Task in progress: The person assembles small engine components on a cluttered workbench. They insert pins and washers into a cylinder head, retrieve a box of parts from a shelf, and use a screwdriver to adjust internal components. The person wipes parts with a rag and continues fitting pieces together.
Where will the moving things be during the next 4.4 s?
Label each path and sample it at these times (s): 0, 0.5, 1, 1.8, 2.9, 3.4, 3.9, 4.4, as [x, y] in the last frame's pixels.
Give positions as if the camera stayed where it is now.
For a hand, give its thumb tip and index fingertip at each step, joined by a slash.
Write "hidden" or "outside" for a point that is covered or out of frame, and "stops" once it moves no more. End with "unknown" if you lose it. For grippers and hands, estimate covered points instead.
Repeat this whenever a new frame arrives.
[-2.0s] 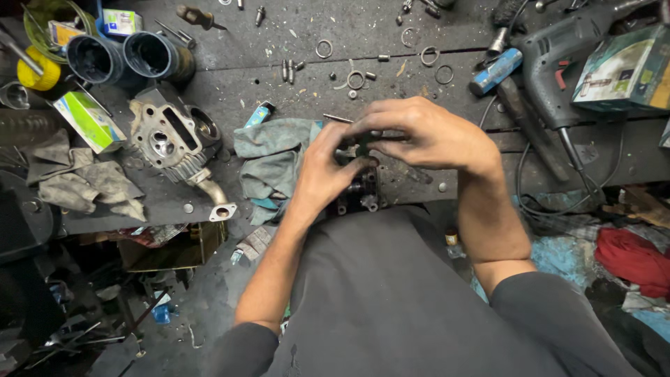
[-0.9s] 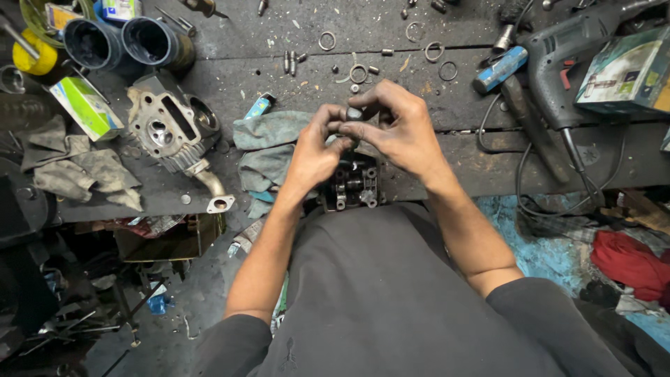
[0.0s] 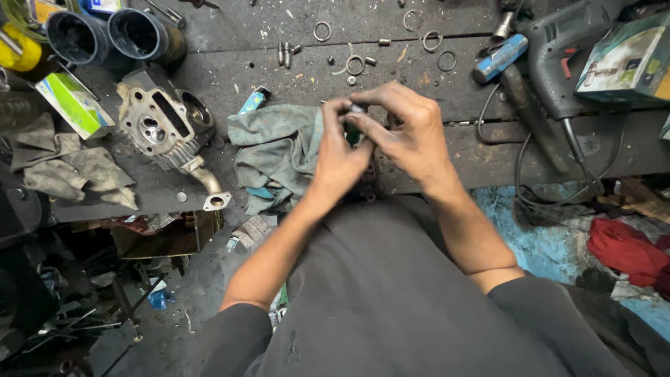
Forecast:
green-handled screwdriver: [354, 124] [371, 114] [362, 112] [353, 128] [523, 153] [367, 162] [407, 149] [390, 151]
grey and teal rag: [272, 152] [272, 152] [272, 152] [272, 152] [272, 185] [310, 163] [315, 167] [325, 173]
left hand: [369, 133]/[349, 104] [380, 131]/[378, 92] [386, 137]/[392, 112] [365, 145]/[357, 115] [216, 180]/[244, 160] [308, 159]/[305, 131] [303, 191]/[297, 165] [323, 228]/[309, 207]
right hand: [353, 116]/[354, 92] [355, 119]/[364, 96] [353, 123]/[359, 96] [350, 107]/[349, 97] outside [335, 162]/[339, 144] [375, 155]/[389, 145] [353, 164]/[359, 152]

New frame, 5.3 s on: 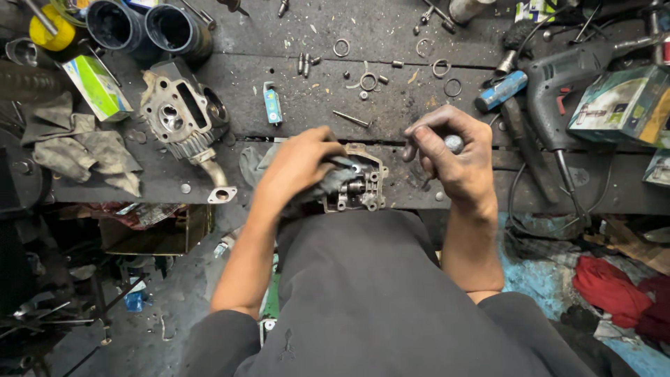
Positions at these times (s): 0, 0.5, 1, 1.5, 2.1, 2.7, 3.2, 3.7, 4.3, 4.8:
green-handled screwdriver: [448, 148] [436, 152] [395, 126] [345, 147] [357, 144] [368, 126] [371, 130] [371, 128] [366, 130] [379, 123]
grey and teal rag: [304, 176] [285, 167] [302, 168] [269, 174] stops
left hand: [334, 168]/[343, 151] [354, 156]/[352, 120] [340, 153]/[344, 134] [361, 158]/[370, 129] [356, 152]/[368, 135] [358, 84]/[397, 98] [363, 85]/[394, 99] [345, 95]/[396, 109] [382, 101]/[367, 136] [396, 141]/[388, 114]
right hand: [423, 127]/[419, 131] [448, 125]/[440, 132] [367, 107]/[367, 109] [341, 129]/[324, 59] [356, 126]/[337, 99] [377, 136]/[377, 115] [385, 136]/[385, 121] [374, 134]/[384, 126] [377, 155]/[385, 140] [347, 166]/[363, 132]

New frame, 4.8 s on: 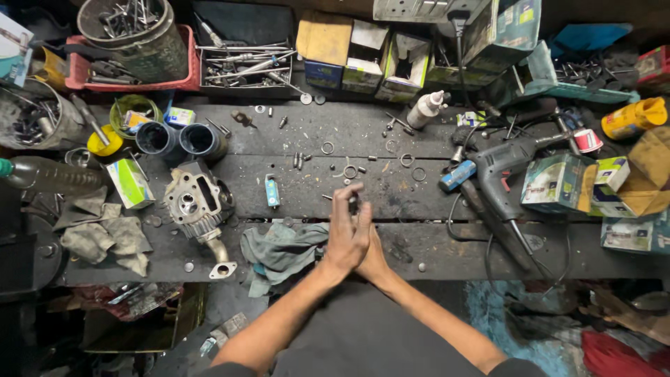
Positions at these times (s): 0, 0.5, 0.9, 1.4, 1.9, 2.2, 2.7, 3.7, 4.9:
green-handled screwdriver: [354, 204] [352, 210] [347, 224] [346, 216] [371, 182] [385, 94] [374, 66] hidden hidden
grey and teal rag: [281, 251] [281, 251] [281, 251] [281, 251] [263, 252] [266, 249] [250, 241] [261, 248] [142, 235]
left hand: [363, 210]/[357, 194] [337, 186]/[368, 197] [377, 194]/[344, 209] [335, 234]/[336, 224] [325, 225]/[328, 224] [266, 254]/[262, 246] [293, 248]/[288, 232] [269, 275]/[275, 258] [105, 219]/[81, 217]
right hand: [335, 245]/[345, 216] [338, 242]/[338, 226] [339, 240]/[340, 225] [362, 215]/[361, 188] [374, 164]/[371, 187] [387, 75]/[381, 92] [384, 45]/[376, 61] [397, 99]/[396, 90] [487, 192]/[484, 184]

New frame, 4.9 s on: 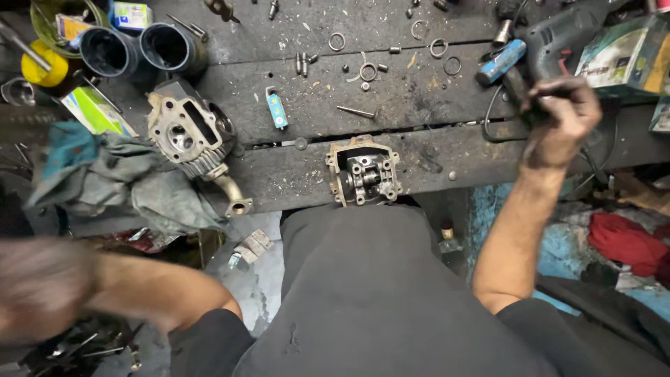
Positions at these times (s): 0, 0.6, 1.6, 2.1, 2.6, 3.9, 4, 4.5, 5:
steel engine valve: [357, 112] [357, 112] [363, 112] [341, 133] [318, 130] [312, 126] stops
left hand: [54, 175]/[15, 178] [344, 141]/[328, 117] [345, 136]/[337, 126] [304, 132]/[297, 126] [299, 143]/[294, 138] [305, 135]/[300, 129] [313, 135]/[307, 129] [352, 151]/[349, 132] [360, 143]/[355, 132]
right hand: [553, 96]/[552, 84] [372, 166]/[373, 157] [399, 133]/[380, 116] [343, 134]/[341, 129] [320, 129]/[320, 120] [405, 114]/[395, 102] [421, 112]/[411, 99] [391, 146]/[380, 131] [389, 144]/[380, 122]

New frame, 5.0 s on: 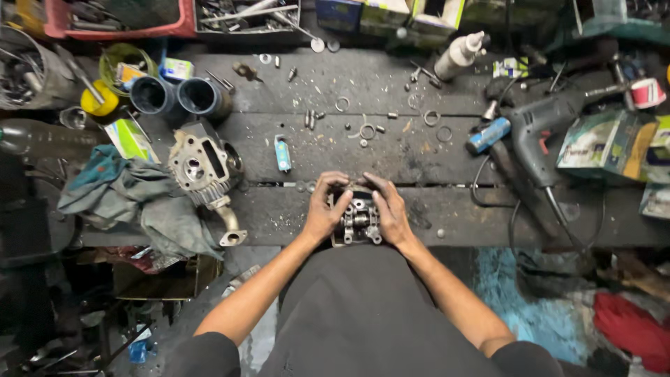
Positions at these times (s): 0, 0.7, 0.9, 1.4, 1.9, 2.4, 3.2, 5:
cylinder head with camshaft: [356, 217] [360, 211] [359, 208] [347, 205] [340, 203] [332, 197] [345, 212] [345, 212]
left hand: [350, 190]/[345, 180] [335, 180]/[335, 175] [278, 187]/[278, 183] [140, 194]/[125, 194] [145, 184]/[141, 186] [114, 160]/[106, 157] [129, 154]/[127, 150] unknown
right hand: [375, 192]/[368, 173] [359, 175]/[354, 159] [356, 185]/[353, 167] [349, 176]/[348, 166] [326, 163]/[337, 149] [321, 160]/[333, 151] [316, 159]/[328, 136] unknown

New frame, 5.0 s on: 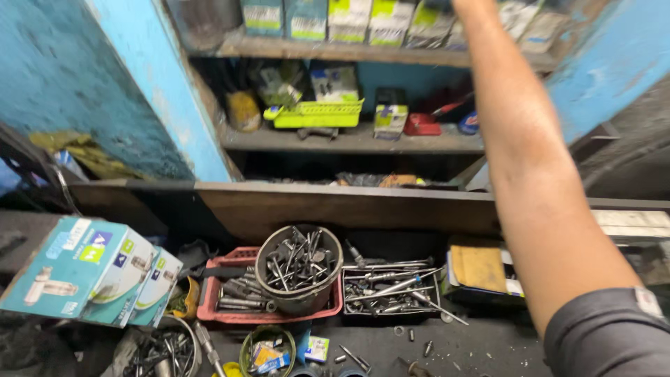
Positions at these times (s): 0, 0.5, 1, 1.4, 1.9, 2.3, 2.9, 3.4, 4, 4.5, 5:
teal cardboard parts box: hidden [481, 180] outside outside outside outside outside outside [500, 356] [476, 330] [476, 330]
open teal cardboard box: [637, 250] [637, 250] [637, 250] [637, 250] [637, 250] [637, 250] [637, 250] [637, 250] [637, 250] [644, 250] outside

